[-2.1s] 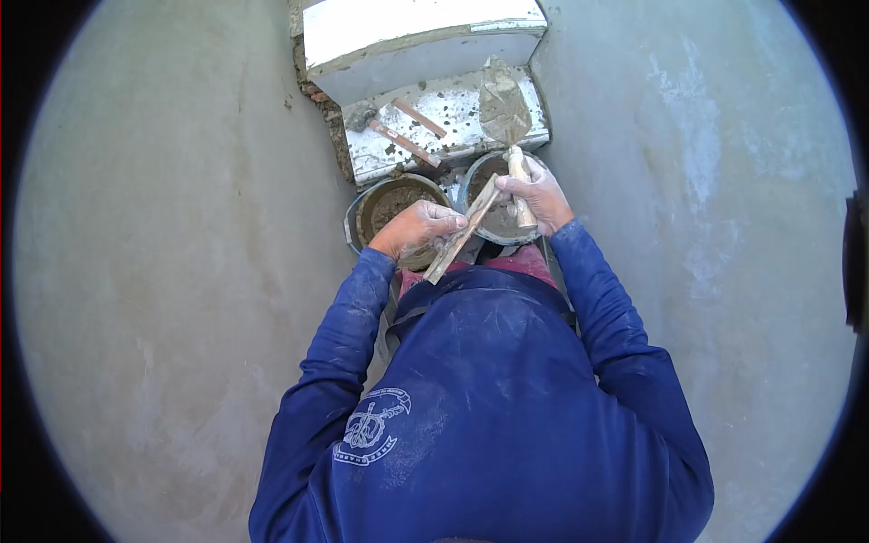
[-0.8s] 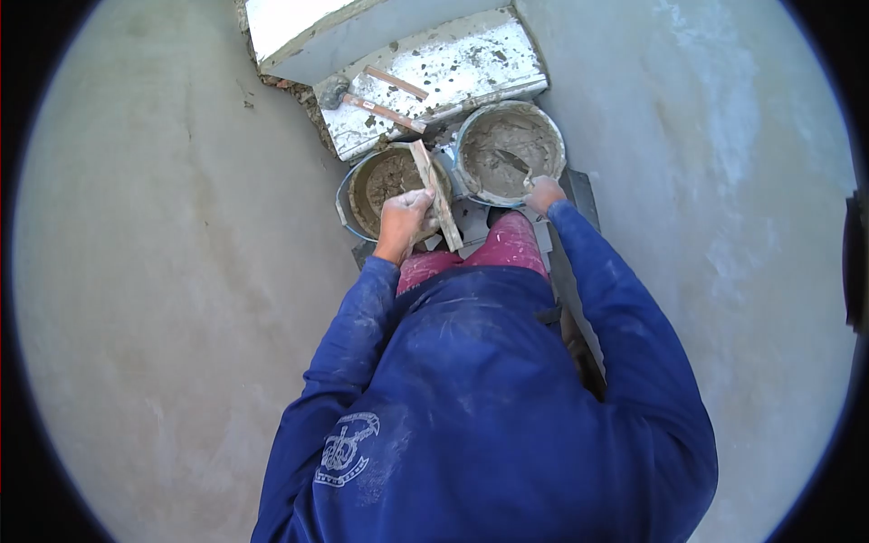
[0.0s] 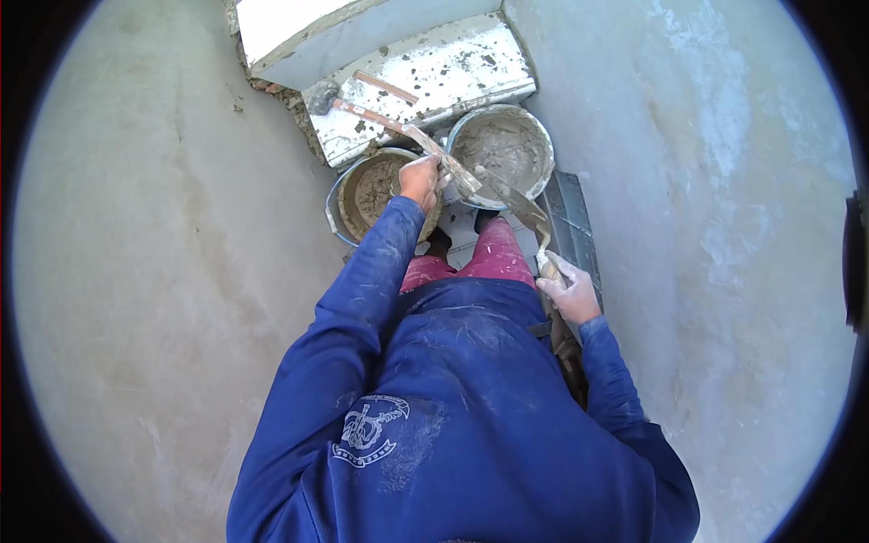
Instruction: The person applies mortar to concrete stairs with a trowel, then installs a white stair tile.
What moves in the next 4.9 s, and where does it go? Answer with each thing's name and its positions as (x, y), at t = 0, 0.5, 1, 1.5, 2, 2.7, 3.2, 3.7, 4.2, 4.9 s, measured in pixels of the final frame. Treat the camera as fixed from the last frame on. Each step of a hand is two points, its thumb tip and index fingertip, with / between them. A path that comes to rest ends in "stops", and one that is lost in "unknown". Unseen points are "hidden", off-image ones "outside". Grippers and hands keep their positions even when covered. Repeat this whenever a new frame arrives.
pointed trowel with wooden handle: (532, 221) (527, 218) (512, 206) (495, 192) (502, 172) stops
narrow white tile trim strip: (443, 159) (466, 167) (464, 178) (469, 199) (438, 201) (349, 125) (279, 53) (278, 55) (277, 53) (283, 49)
left hand: (438, 154)/(442, 155) (460, 162)/(462, 165) (458, 170)/(461, 173) (463, 184)/(467, 185) (428, 195)/(441, 195) (340, 128)/(358, 123) (250, 92)/(253, 91) (253, 70)/(246, 76) stops
right hand: (541, 281)/(548, 257) (535, 276)/(545, 248) (513, 267)/(526, 237) (502, 246)/(511, 217) (471, 197)/(469, 170) (372, 121)/(356, 102) (308, 37)/(311, 34) (306, 37)/(305, 33) (301, 38)/(298, 32) (316, 29)/(312, 24)

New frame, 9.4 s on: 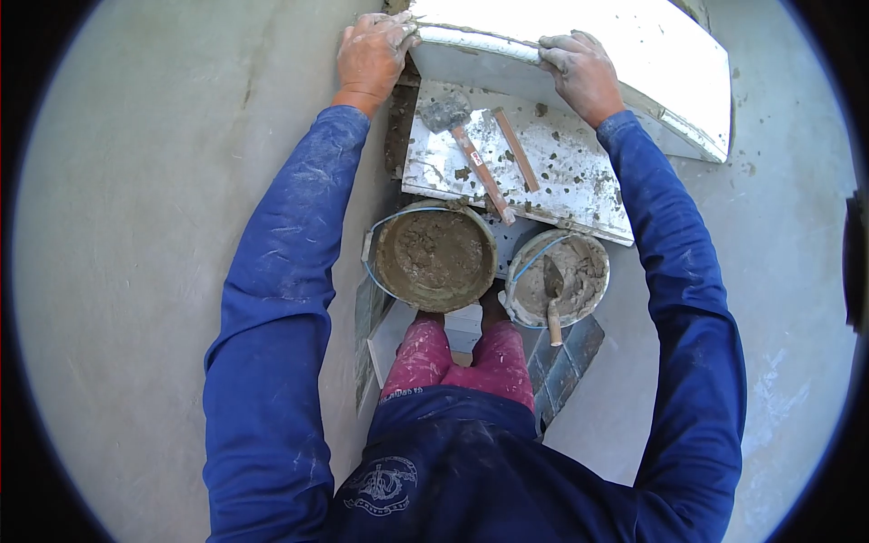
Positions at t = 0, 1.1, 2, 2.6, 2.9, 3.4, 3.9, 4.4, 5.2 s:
left hand: (415, 38)/(408, 25) (416, 37)/(411, 25) (409, 39)/(398, 35) (432, 38)/(419, 19) (446, 35)/(442, 22) (452, 36)/(454, 18) (459, 39)/(459, 26) (459, 37)/(458, 25) (474, 90)/(474, 47)

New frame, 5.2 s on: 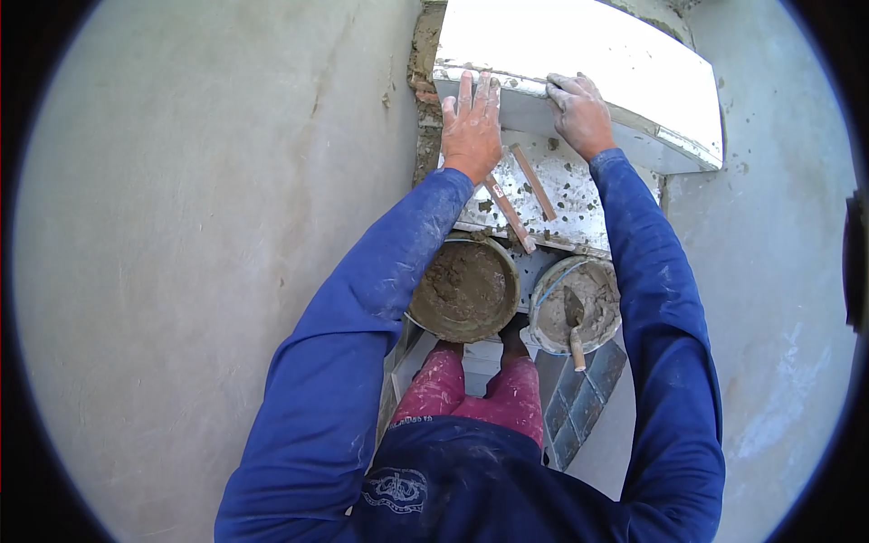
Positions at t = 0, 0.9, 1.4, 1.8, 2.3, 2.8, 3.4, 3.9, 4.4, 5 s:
narrow white tile trim strip with terracotta back: (534, 182) (534, 182) (534, 182) (534, 182) (534, 182) (534, 182) (534, 182) (543, 191) (460, 316) (423, 355)
left hand: (495, 124)/(492, 85) (467, 228)/(454, 198) (449, 291)/(443, 272) (442, 285)/(437, 272) (447, 291)/(442, 279) (434, 315)/(429, 306) (431, 334)/(428, 324) (453, 335)/(448, 327) (472, 295)/(474, 290) (429, 335)/(431, 333)
right hand: (554, 98)/(548, 88) (449, 125)/(444, 66) (548, 137)/(563, 101) (471, 89)/(447, 86) (652, 282)/(631, 263) (522, 320)/(543, 290) (540, 254)/(541, 240) (551, 219)/(560, 201) (554, 241)/(559, 218) (550, 95)/(553, 86)

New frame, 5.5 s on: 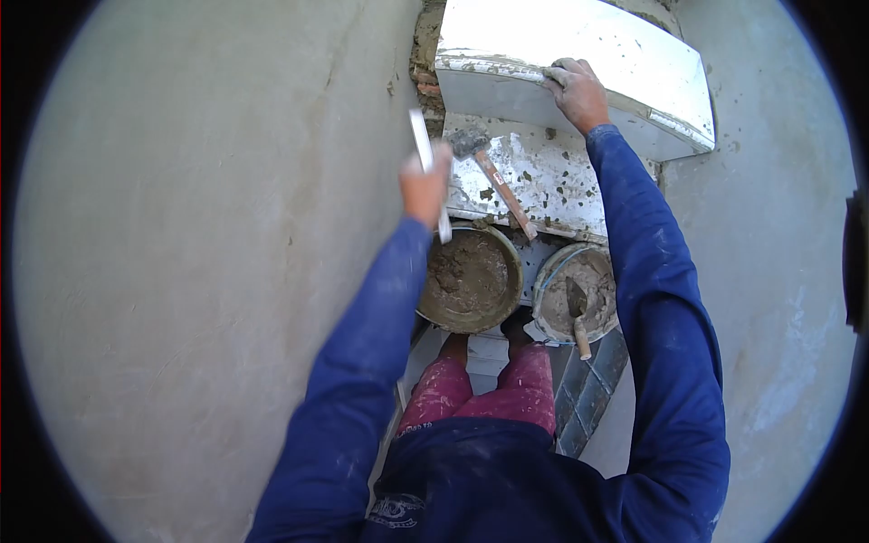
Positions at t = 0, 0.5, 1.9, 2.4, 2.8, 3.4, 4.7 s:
narrow white tile trim strip with terracotta back: (430, 175) (419, 78) (492, 88) (491, 84) (491, 84) (489, 84) (452, 122)
left hand: (445, 149)/(444, 151) (439, 58)/(435, 57) (498, 77)/(506, 63) (497, 73)/(505, 66) (495, 75)/(504, 66) (492, 76)/(503, 65) (475, 115)/(476, 126)
right hand: (547, 80)/(548, 72) (547, 80)/(548, 74) outside outside outside outside (590, 218)/(600, 205)

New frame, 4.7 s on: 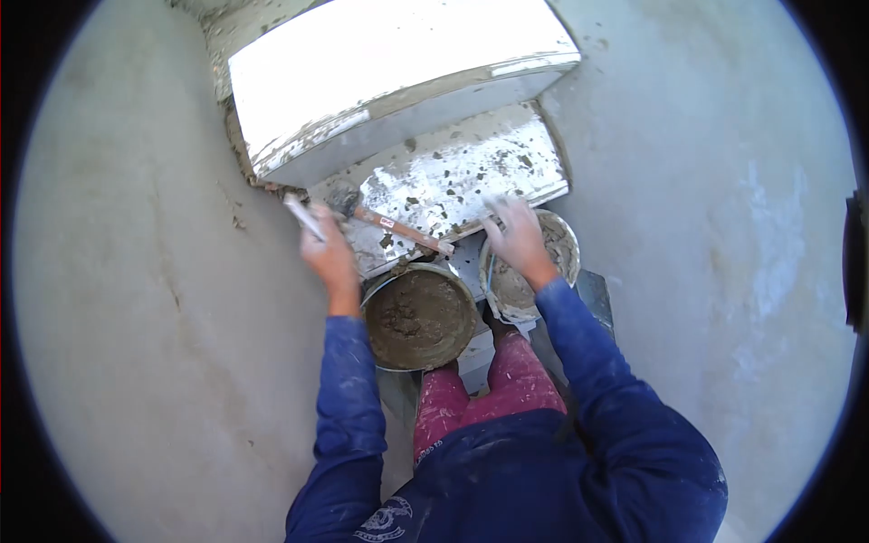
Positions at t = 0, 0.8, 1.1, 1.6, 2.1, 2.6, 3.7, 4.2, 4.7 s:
pointed trowel with wooden handle: hidden (559, 282) (567, 305) (665, 379) (662, 388) (664, 386) (655, 395) (649, 387) (651, 384)
narrow white tile trim strip with terracotta back: (306, 219) (421, 386) (451, 383) (522, 290) (554, 289) (565, 312) (567, 325) (574, 337) (561, 333)
left hand: (316, 205)/(326, 210) (416, 355)/(420, 360) (434, 362)/(443, 355) (504, 272)/(510, 274) (540, 272)/(537, 271) (551, 297)/(548, 293) (554, 307)/(553, 305) (560, 315)/(559, 311) (548, 307)/(548, 304)
right hand: (486, 220)/(488, 200) (553, 300)/(556, 289) (563, 301)/(567, 312) (637, 393)/(632, 365) (640, 383)/(648, 356) (633, 380)/(642, 351) (639, 376)/(645, 354) (626, 363)/(632, 337) (631, 356)/(635, 328)

